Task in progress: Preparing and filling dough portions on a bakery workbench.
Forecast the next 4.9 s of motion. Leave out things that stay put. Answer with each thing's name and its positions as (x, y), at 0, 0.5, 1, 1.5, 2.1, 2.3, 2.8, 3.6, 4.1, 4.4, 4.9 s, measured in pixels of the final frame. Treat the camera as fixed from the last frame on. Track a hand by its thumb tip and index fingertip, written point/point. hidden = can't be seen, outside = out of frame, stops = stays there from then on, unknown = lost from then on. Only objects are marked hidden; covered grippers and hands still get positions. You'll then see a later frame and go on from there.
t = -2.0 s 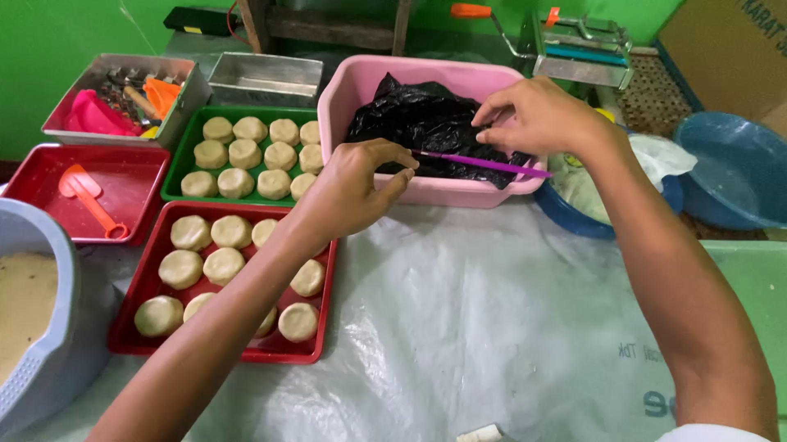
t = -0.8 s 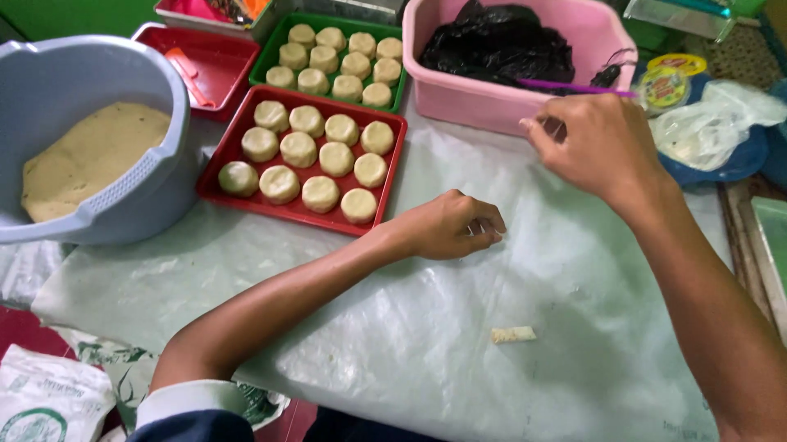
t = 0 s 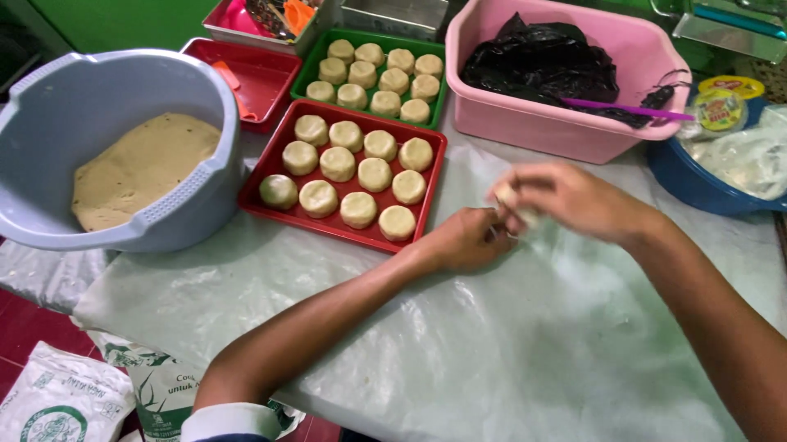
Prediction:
small white cylindrical stick: (516, 205) hidden hidden hidden (460, 171) (470, 188) (475, 209) (484, 242) (486, 240) (486, 239) (456, 208)
round dough portion: (416, 153) (416, 153) (416, 153) (416, 153) (416, 153) (416, 153) (416, 153) (416, 153) (408, 163) (413, 155) (506, 176)
left hand: (505, 243)/(505, 240) (501, 233)/(498, 242) (501, 237)/(499, 243) (502, 238)/(499, 244) (479, 218)/(487, 180) (477, 210)/(492, 179) (501, 248)/(494, 255) (502, 250)/(495, 255) (503, 248)/(496, 255) (504, 249)/(498, 253) (459, 186)/(489, 184)
right hand: (506, 199)/(502, 215) (417, 160)/(406, 144) (411, 161)/(396, 152) (409, 152)/(400, 154) (455, 181)/(439, 174) (481, 200)/(446, 184) (408, 158)/(400, 153) (419, 166)/(402, 167) (420, 171)/(402, 165) (422, 166)/(409, 154) (513, 171)/(510, 155)

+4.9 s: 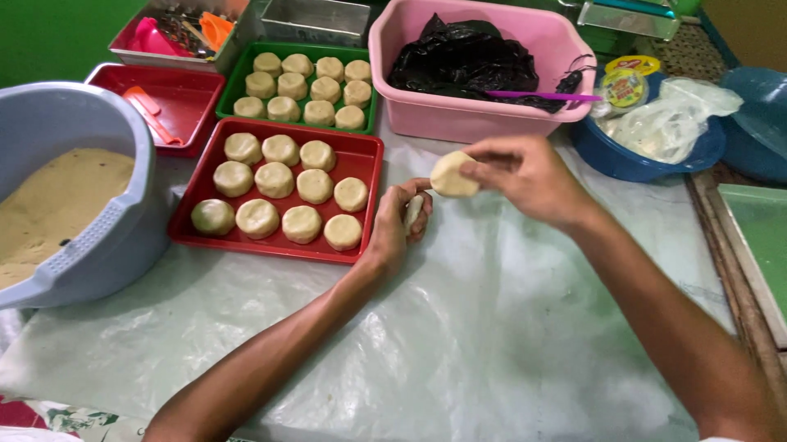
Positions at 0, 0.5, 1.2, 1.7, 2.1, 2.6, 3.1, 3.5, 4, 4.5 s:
small white cylindrical stick: (413, 211) (419, 218) (427, 228) (432, 230) (434, 230) (420, 218) (425, 229) (429, 233) (436, 237) (443, 242)
round dough portion: (454, 174) (469, 226) (476, 228) (484, 234) (486, 229) (472, 230) (476, 236) (478, 233) (481, 239) (482, 241)
left hand: (412, 189)/(441, 183) (472, 214)/(451, 241) (468, 236)/(462, 232) (476, 240)/(459, 203) (477, 243)/(457, 199) (459, 210)/(436, 201) (467, 233)/(444, 214) (469, 241)/(450, 209) (460, 251)/(470, 216) (457, 245)/(471, 206)
right hand: (459, 169)/(455, 153) (443, 260)/(443, 173) (451, 247)/(444, 196) (456, 242)/(464, 199) (457, 236)/(463, 219) (447, 237)/(450, 220) (487, 260)/(467, 219) (488, 229)/(475, 212) (489, 263)/(482, 210) (468, 271)/(474, 210)

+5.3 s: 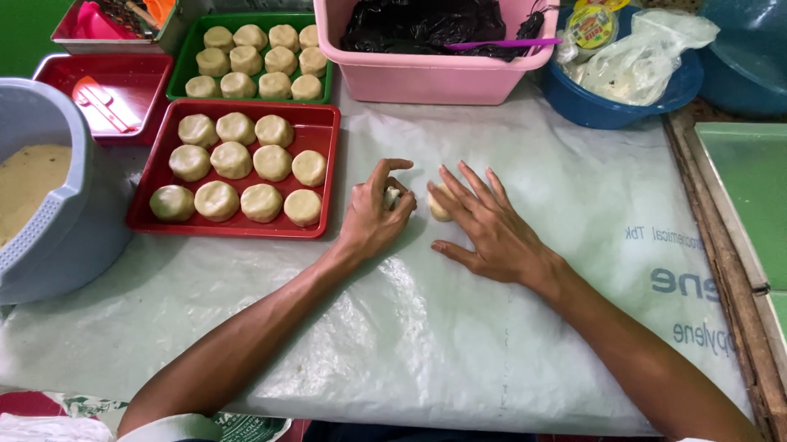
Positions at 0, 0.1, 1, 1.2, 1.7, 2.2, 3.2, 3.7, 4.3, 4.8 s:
small white cylindrical stick: (391, 196) (393, 192) (448, 178) (465, 168) (458, 189) (459, 191) (456, 193) stops
left hand: (408, 199)/(413, 167) (404, 197)/(411, 171) (462, 197)/(434, 98) (461, 221)/(445, 159) (455, 233)/(447, 186) stops
right hand: (431, 245)/(426, 187) (432, 245)/(429, 187) (441, 184)/(451, 154) (471, 166)/(472, 139) (456, 195)/(459, 168) (455, 198)/(457, 175) (453, 200)/(453, 177) (453, 206)/(451, 185) stops

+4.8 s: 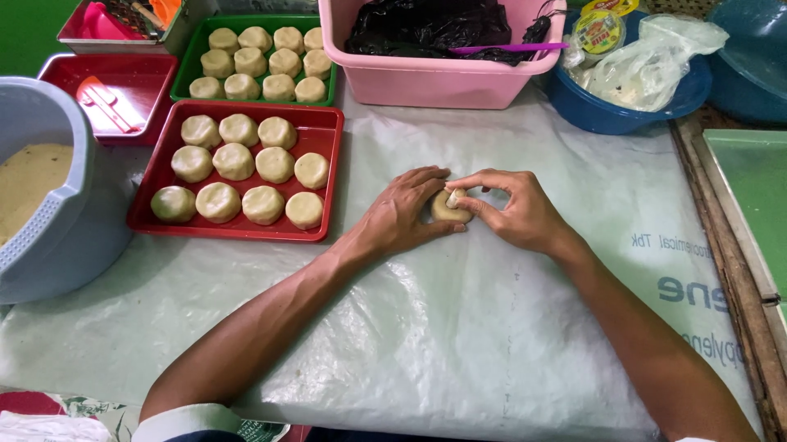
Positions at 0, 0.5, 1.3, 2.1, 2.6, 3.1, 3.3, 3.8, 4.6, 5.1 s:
small white cylindrical stick: (456, 198) (456, 198) (457, 196) (454, 196) (456, 195) (458, 193) (456, 195) (456, 195) (490, 169) (481, 176)
left hand: (462, 232)/(448, 189) (464, 233)/(453, 188) (464, 233)/(452, 189) (463, 233)/(449, 190) (464, 233)/(451, 188) (464, 233)/(453, 186) (463, 234)/(452, 188) (462, 234)/(451, 187) (463, 235)/(453, 205) (459, 230)/(453, 204)
right hand: (457, 203)/(451, 185) (451, 208)/(457, 190) (453, 205)/(457, 187) (451, 206)/(451, 188) (449, 207)/(455, 188) (448, 207)/(460, 188) (449, 208)/(452, 190) (450, 208)/(453, 188) (485, 164)/(488, 147) (477, 175)/(480, 155)

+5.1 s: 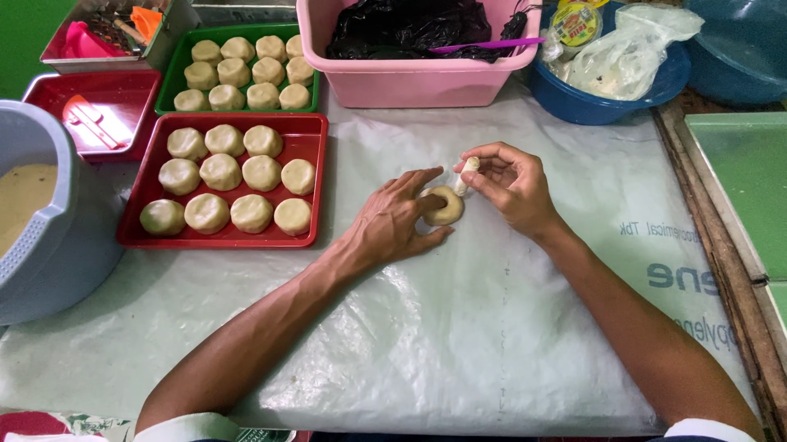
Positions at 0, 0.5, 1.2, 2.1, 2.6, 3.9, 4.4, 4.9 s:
small white cylindrical stick: (466, 176) (458, 176) (457, 181) (451, 185) (445, 189) (439, 197) stops
left hand: (447, 229)/(441, 204) (429, 204)/(425, 187) (443, 205)/(433, 195) (416, 206)/(429, 175) (437, 210)/(436, 188) (447, 236)/(436, 190) stops
right hand: (462, 175)/(464, 155) (462, 173)/(460, 150) (465, 169)/(468, 166) (445, 189)/(457, 163) (439, 200)/(448, 174) (434, 209)/(441, 187) stops

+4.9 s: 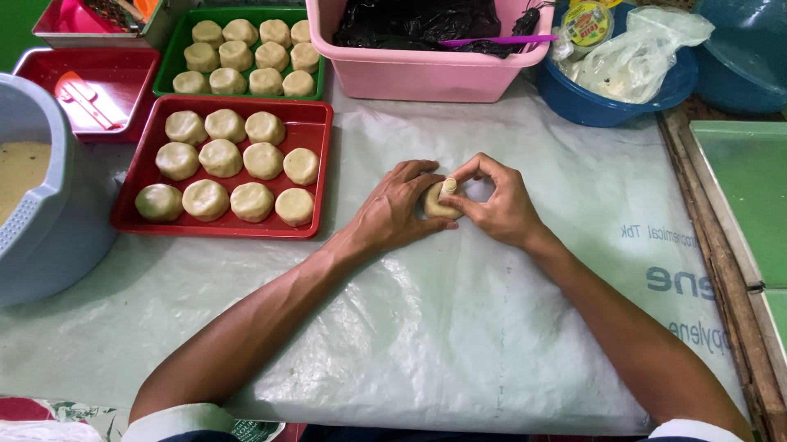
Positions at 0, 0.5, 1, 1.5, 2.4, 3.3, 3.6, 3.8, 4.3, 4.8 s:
small white cylindrical stick: (448, 189) (470, 173) stops
left hand: (455, 230)/(444, 182) (456, 231)/(444, 186) (457, 222)/(446, 199) stops
right hand: (439, 205)/(451, 180) (465, 175)/(477, 154) (465, 172)/(476, 152) (460, 178)/(472, 157) (461, 177)/(471, 156) (460, 179)/(470, 156) (458, 178)/(468, 157) (459, 179)/(469, 157) (462, 174)/(472, 153) (468, 170)/(475, 152)

